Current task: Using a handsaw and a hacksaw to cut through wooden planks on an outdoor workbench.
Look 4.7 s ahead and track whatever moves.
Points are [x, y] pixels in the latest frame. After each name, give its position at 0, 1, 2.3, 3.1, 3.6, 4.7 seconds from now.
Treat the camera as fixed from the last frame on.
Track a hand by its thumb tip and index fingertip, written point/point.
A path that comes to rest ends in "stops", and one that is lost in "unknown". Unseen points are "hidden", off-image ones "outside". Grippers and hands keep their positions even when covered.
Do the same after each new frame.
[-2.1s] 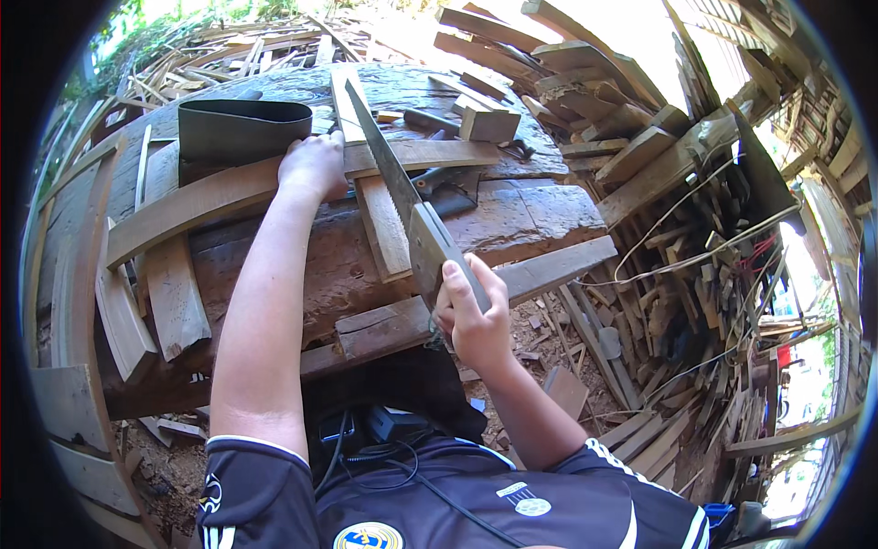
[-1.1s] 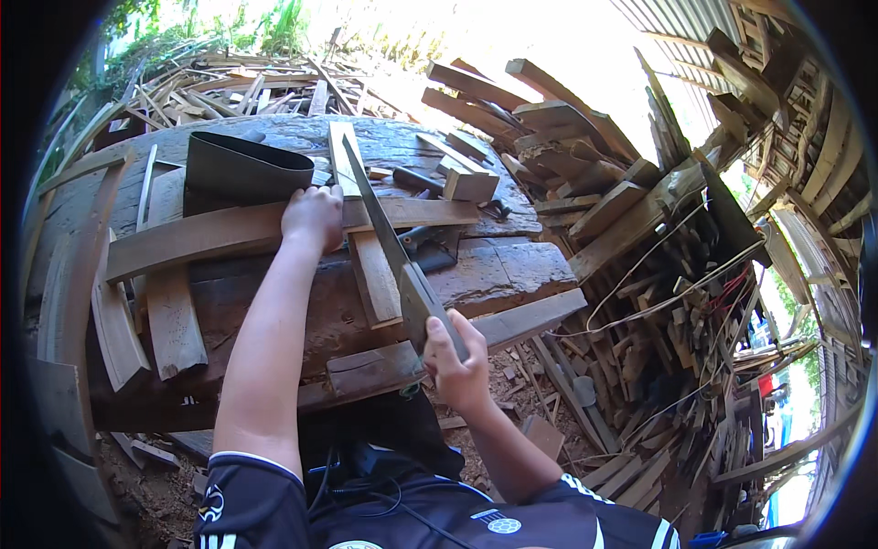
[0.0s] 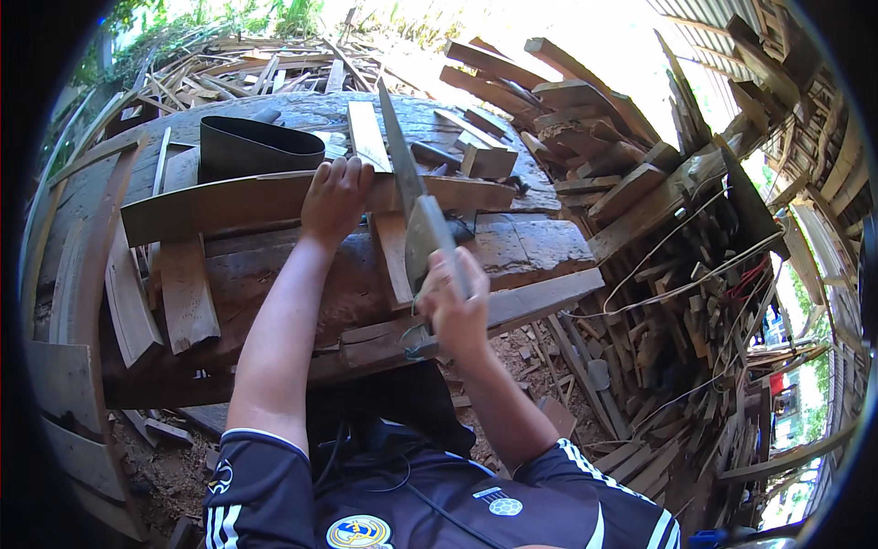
handsaw with wooden handle: [417, 202] [445, 267] [414, 225] [422, 252] [407, 203] [402, 200]
left hand: [357, 183]/[361, 176] [344, 196]/[350, 177] [342, 199]/[346, 177] [348, 203]/[352, 179] [346, 223]/[355, 198] [347, 212]/[350, 191]
right hand: [435, 254]/[436, 278] [488, 328]/[487, 346] [431, 268]/[432, 281] [443, 307]/[448, 325] [424, 253]/[429, 272] [398, 274]/[405, 286]

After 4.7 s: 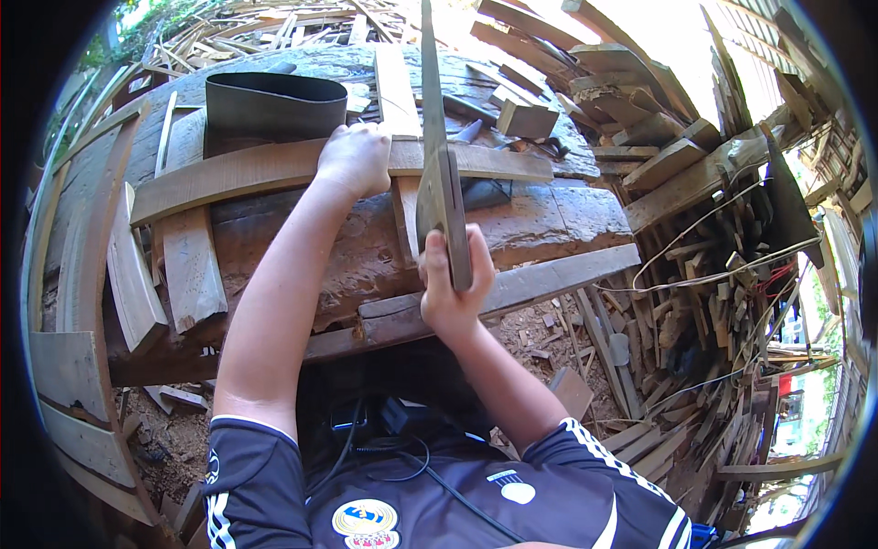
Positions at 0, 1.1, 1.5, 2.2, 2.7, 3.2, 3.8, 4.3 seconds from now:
handsaw with wooden handle: [438, 156] [426, 81] [455, 145] [448, 179] [450, 185] [451, 180] [436, 149] [433, 148]
short pale straight wooden plank: [402, 130] [399, 101] stops
left hand: [372, 168]/[376, 145] [378, 160]/[377, 138] [375, 159]/[379, 133] [375, 156]/[380, 129] [372, 154]/[374, 130] [373, 149]/[378, 126] stops
right hand: [430, 240]/[437, 252] [439, 123]/[436, 141] [496, 207]/[484, 239] [476, 235]/[474, 257] [482, 239]/[478, 261] [482, 232]/[477, 252] [460, 189]/[460, 210] [461, 182]/[455, 204]

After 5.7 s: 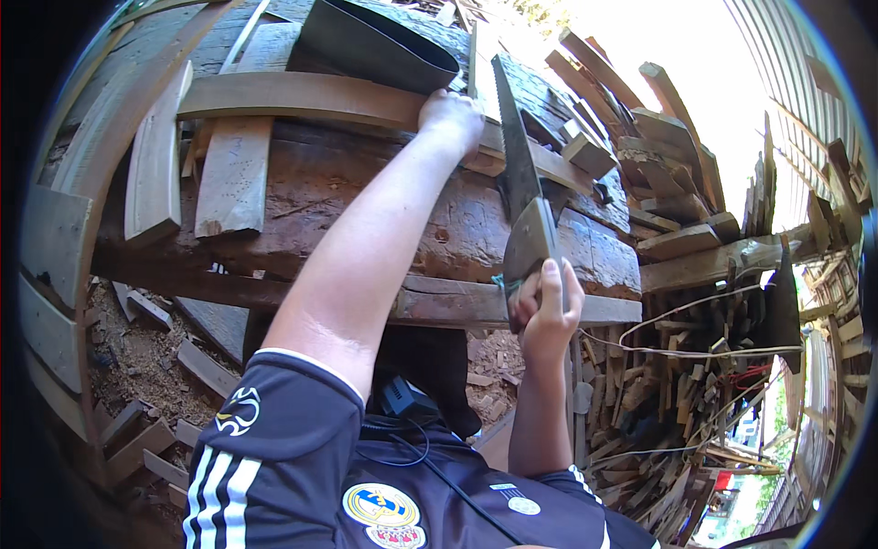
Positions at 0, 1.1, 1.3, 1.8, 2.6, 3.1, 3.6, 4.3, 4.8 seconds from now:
handsaw with wooden handle: [527, 203] [534, 221] [518, 160] [525, 200] [524, 146] [524, 140] [530, 150] [520, 161] [510, 174]
left hand: [464, 135]/[466, 115] [460, 138]/[465, 118] [456, 141]/[460, 117] [454, 136]/[459, 116] [457, 136]/[462, 119] [458, 133]/[463, 115] [455, 137]/[459, 120] [451, 133]/[455, 113] [438, 124]/[441, 119]
right hand: [551, 260]/[539, 282] [549, 273]/[535, 291] [531, 209]/[520, 224] [541, 256]/[528, 277] [542, 188]/[529, 210] [535, 181]/[527, 204] [525, 199]/[517, 218] [520, 213]/[516, 238] [490, 242]/[486, 257]

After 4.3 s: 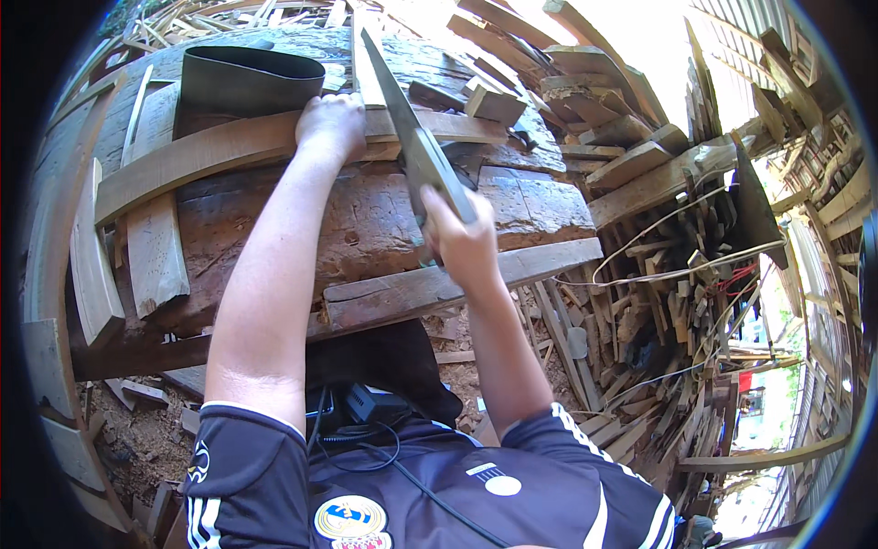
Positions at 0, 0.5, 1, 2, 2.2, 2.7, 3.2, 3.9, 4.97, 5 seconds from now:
handsaw with wooden handle: [413, 140] [410, 156] [420, 153] [438, 152] [436, 156] [430, 156] [406, 117] [410, 102] [437, 173] [429, 158]
left hand: [349, 132]/[349, 111] [335, 127]/[337, 121] [320, 131]/[325, 108] [325, 129]/[329, 106] [322, 128]/[325, 108] [341, 126]/[343, 112] [351, 135]/[352, 116] [352, 137]/[347, 116] [347, 129]/[348, 111] [347, 131]/[347, 112]
right hand: [427, 193]/[431, 219] [408, 231]/[410, 245] [406, 232]/[407, 232] [421, 230]/[421, 238] [418, 236]/[421, 244] [437, 237]/[441, 251] [416, 166]/[419, 184] [419, 144]/[424, 166] [470, 235]/[482, 262] [461, 216]/[474, 242]

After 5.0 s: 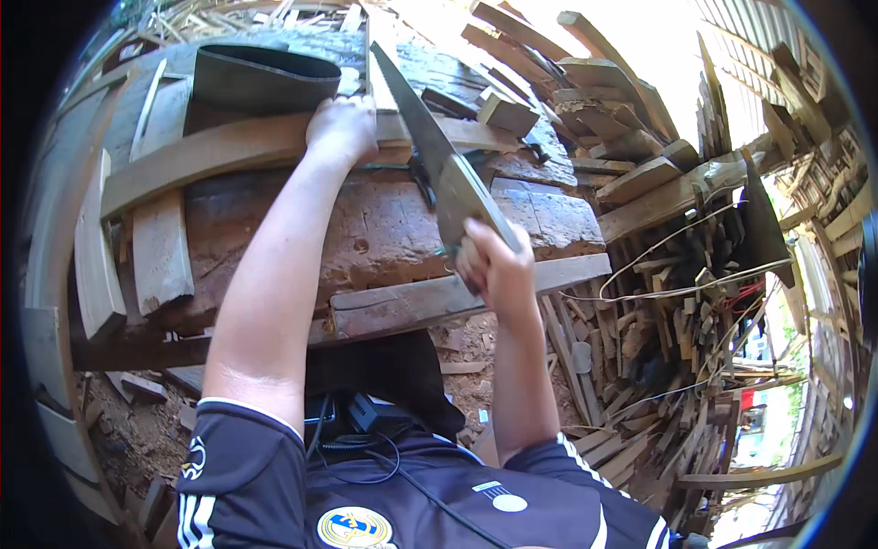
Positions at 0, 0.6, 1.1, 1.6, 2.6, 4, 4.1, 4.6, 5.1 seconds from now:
handsaw with wooden handle: [443, 163] [456, 190] [449, 203] [421, 120] [445, 186] [432, 133] [416, 119] [427, 137] [428, 133]
left hand: [361, 133]/[362, 114] [362, 131]/[362, 108] [365, 133]/[367, 111] [360, 135]/[362, 111] [354, 131]/[357, 113] [364, 132]/[365, 111] [353, 131]/[355, 110] [379, 143]/[375, 112] [380, 143]/[378, 115]
right hand: [473, 224]/[485, 251] [486, 260]/[489, 286] [467, 279]/[470, 306] [433, 172]/[439, 196] [467, 255]/[474, 281] [438, 192]/[442, 214] [418, 173]/[423, 195] [439, 187]/[440, 202] [436, 190]/[441, 210]

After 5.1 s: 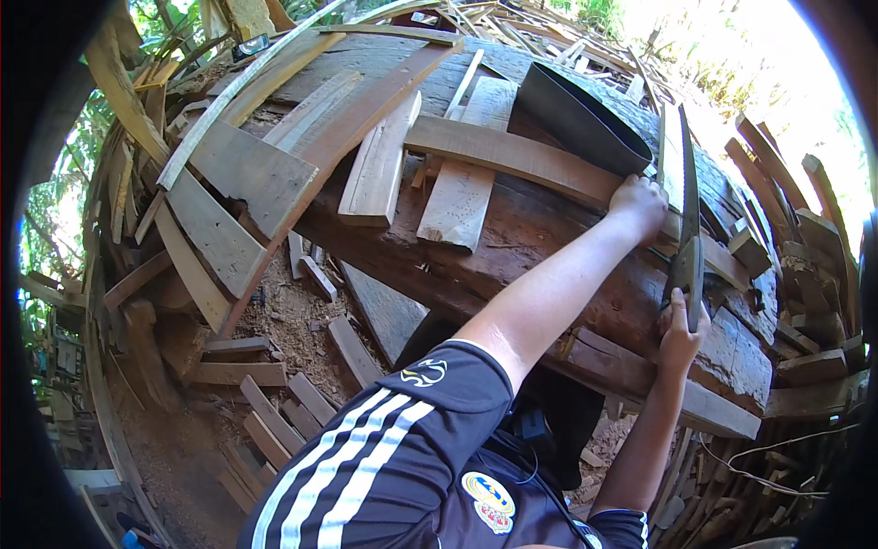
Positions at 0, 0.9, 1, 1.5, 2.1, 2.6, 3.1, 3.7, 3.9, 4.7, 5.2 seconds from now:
left hand: [648, 227]/[654, 202] [652, 213]/[652, 203] [655, 217]/[654, 204] [576, 281]/[600, 255] [219, 396]/[228, 385] unknown

